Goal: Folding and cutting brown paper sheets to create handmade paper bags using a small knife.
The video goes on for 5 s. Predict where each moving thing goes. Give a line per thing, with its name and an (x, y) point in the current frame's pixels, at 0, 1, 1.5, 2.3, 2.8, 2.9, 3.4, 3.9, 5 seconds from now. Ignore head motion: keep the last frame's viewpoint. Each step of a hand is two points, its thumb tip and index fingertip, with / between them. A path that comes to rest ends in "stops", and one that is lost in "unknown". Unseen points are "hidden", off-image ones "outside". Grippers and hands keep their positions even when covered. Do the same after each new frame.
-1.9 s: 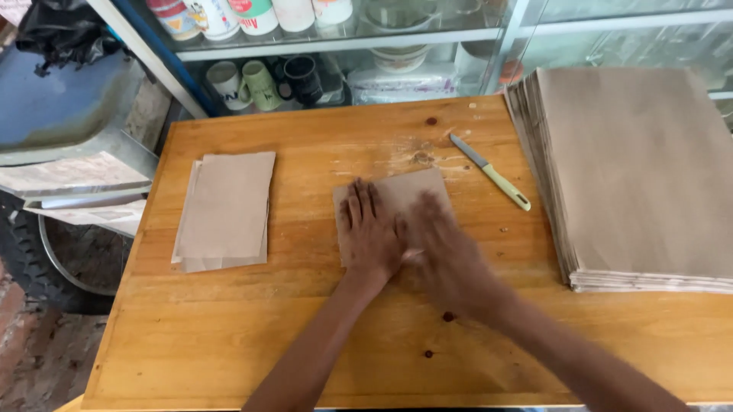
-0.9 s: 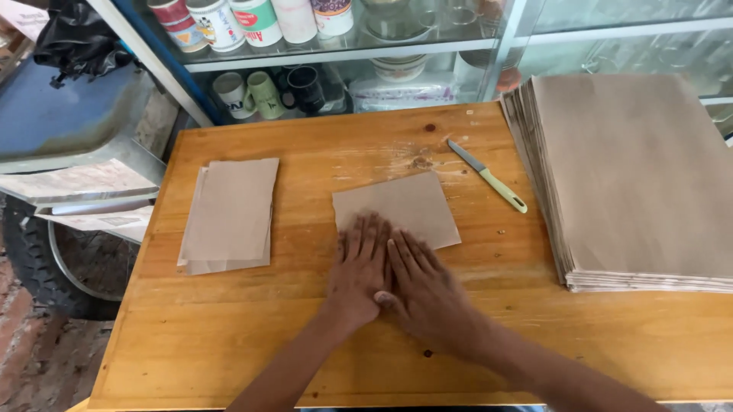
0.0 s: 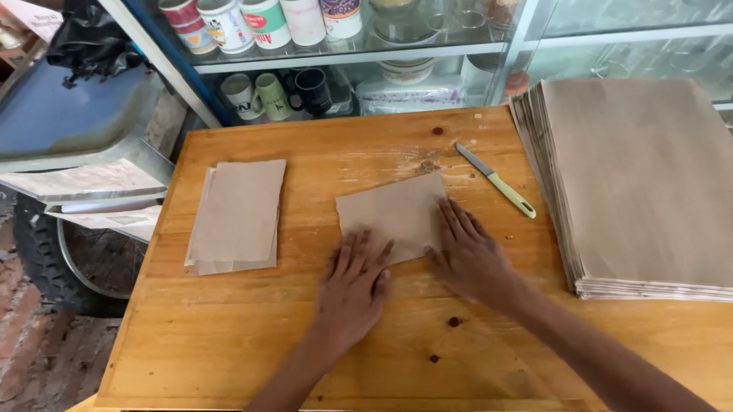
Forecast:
small knife with pale green handle: (496, 180) (496, 174) (497, 207) (475, 296) (471, 297) (471, 296) (473, 298) (460, 276) (476, 287)
small folded brown paper: (395, 220) (393, 210) (395, 203) stops
left hand: (386, 274)/(390, 241) (420, 229)/(420, 195) (441, 230)/(407, 181) (434, 232)/(429, 192) (432, 235)/(428, 194) (432, 235)/(428, 195) (431, 233)/(429, 194) (428, 228)/(425, 193) (425, 222)/(423, 192)
right hand: (426, 250)/(438, 207) (502, 194)/(510, 187) (507, 232)/(501, 209) (491, 328)/(483, 296) (478, 321)/(475, 293) (478, 320)/(474, 292) (479, 322)/(477, 294) (464, 292)/(462, 268) (485, 309)/(481, 280)

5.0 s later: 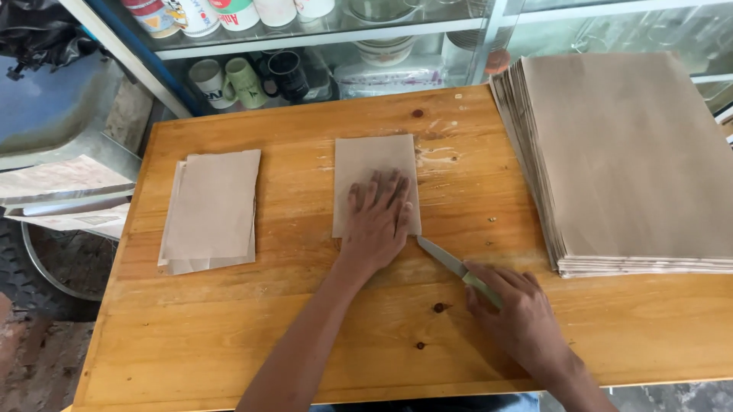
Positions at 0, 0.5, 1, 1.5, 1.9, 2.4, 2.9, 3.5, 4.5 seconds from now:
small knife with pale green handle: (463, 272) (461, 273) (457, 256) (463, 250) (458, 241) (479, 245) (474, 254) (475, 261) (452, 231)
left hand: (409, 208)/(406, 178) (410, 207)/(407, 177) (411, 207)/(406, 177) (408, 202)/(407, 177) (412, 204)/(408, 177) (426, 225)/(413, 182) (418, 232)/(414, 187) (415, 224)/(412, 186) (401, 193)/(400, 172)
right hand: (472, 293)/(468, 265) (469, 293)/(466, 266) (465, 276)/(460, 250) (465, 263)/(462, 244) (460, 256)/(458, 233) (481, 261)/(483, 244) (478, 266)/(474, 251) (483, 277)/(476, 250) (453, 245)/(451, 224)

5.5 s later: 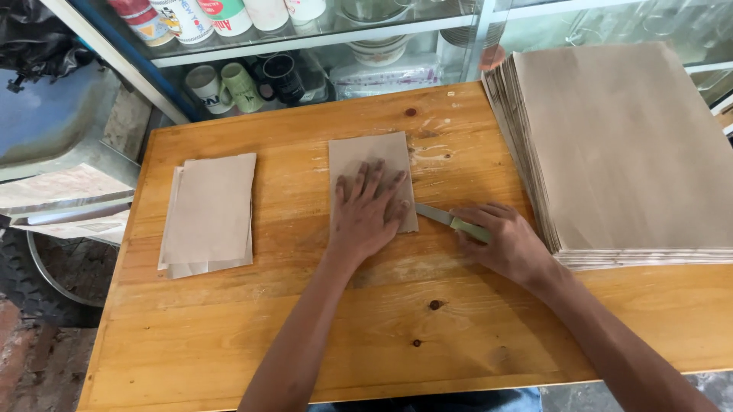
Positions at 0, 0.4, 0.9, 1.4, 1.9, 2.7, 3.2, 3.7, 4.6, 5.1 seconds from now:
small knife with pale green handle: (451, 221) (456, 217) (452, 211) (449, 206) (468, 203) (466, 207) (446, 197) (457, 195) (452, 190) (446, 191)
right hand: (455, 234)/(451, 214) (462, 228)/(455, 208) (455, 225)/(452, 205) (456, 216)/(450, 199) (476, 217)/(470, 198) (474, 220)/(468, 203) (451, 208)/(449, 192) (462, 209)/(459, 191) (458, 206)/(456, 188) (452, 202)/(448, 186)

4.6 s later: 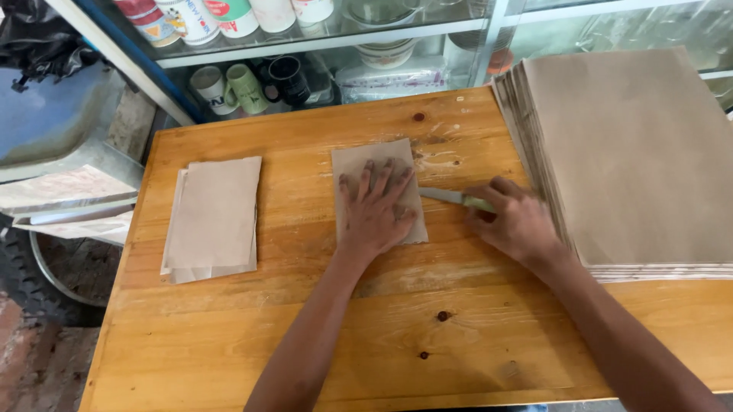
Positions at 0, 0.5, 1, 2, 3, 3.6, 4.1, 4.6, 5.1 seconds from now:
small knife with pale green handle: (462, 198) (455, 199) (460, 196) (456, 182) (448, 175) (447, 169) (449, 163) (442, 161) (445, 153)
left hand: (412, 211)/(411, 173) (421, 216)/(411, 173) (422, 216)/(412, 174) (421, 215)/(412, 172) (411, 202)/(399, 165) (408, 199)/(400, 165) (416, 191)/(399, 165) stops
right hand: (468, 215)/(466, 196) (462, 210)/(457, 194) (469, 212)/(463, 192) (463, 198)/(459, 178) (452, 190)/(452, 170) (453, 184)/(450, 163) (452, 176)/(453, 158) (445, 172)/(447, 156) (447, 165)/(447, 148)

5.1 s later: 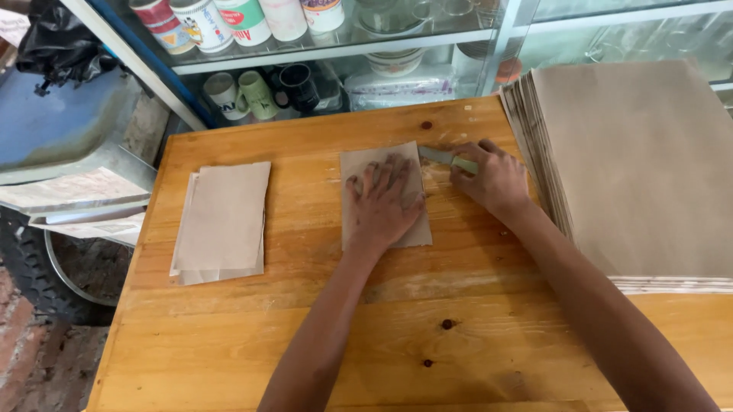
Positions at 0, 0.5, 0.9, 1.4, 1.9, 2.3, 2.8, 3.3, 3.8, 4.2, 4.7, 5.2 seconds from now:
small knife with pale green handle: (452, 160) (459, 137) (429, 161) (423, 125) (524, 94) (407, 144) (443, 128) (444, 131) (442, 137) (439, 193) (445, 207) (445, 207)
small folded brown paper: (385, 196) (385, 198) (383, 195) (384, 189) (455, 122) (385, 190) (333, 173) (205, 231) (219, 231) stops
small brown paper piece: hidden hidden hidden (386, 240) (388, 196) (383, 193) (338, 172) (207, 232) hidden hidden hidden hidden
left hand: (422, 195)/(408, 166) (423, 196)/(407, 168) (374, 195)/(342, 176) (343, 184)/(333, 173) (358, 189)/(343, 182) (339, 170)/(343, 163) (320, 159)/(319, 142) (193, 210)/(178, 192) (259, 191)/(221, 165) (300, 198)/(288, 170) (321, 198)/(322, 184) (359, 220)/(366, 200)
right hand: (455, 172)/(455, 155) (460, 151)/(466, 136) (419, 172)/(427, 171) (407, 161)/(415, 156) (487, 90)/(488, 93) (406, 158)/(419, 159) (431, 136)/(421, 155) (434, 141)/(417, 152) (418, 151)/(418, 144) (448, 206)/(448, 193) (513, 233)/(508, 232) (585, 278)/(589, 272)

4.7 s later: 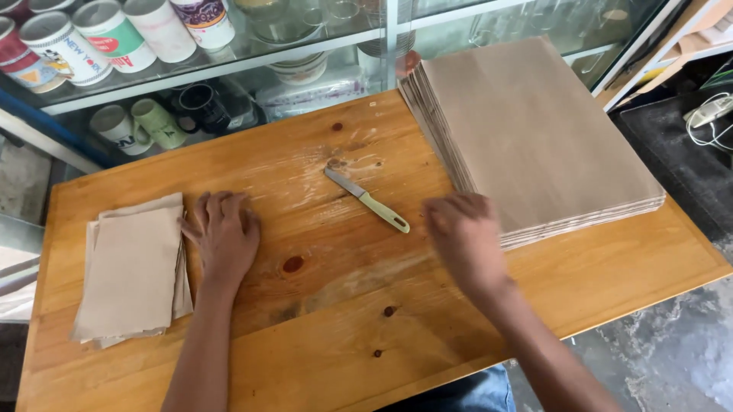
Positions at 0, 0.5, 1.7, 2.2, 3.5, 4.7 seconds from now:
small knife with pale green handle: (366, 199) (366, 199) hidden hidden (411, 196) (452, 229)
large brown paper sheet: (531, 132) (531, 134) (389, 168) (306, 206) (321, 247) (323, 206)
left hand: (246, 216)/(245, 201) (288, 229)/(291, 208) (312, 216)/(308, 203) (253, 277)/(261, 262) (230, 307)/(236, 308) (242, 194)/(240, 197)
right hand: (430, 210)/(425, 211) (495, 237)/(497, 231) (357, 199)/(351, 169) (437, 238)/(423, 236) (425, 213)/(419, 201) (381, 163)/(393, 168)

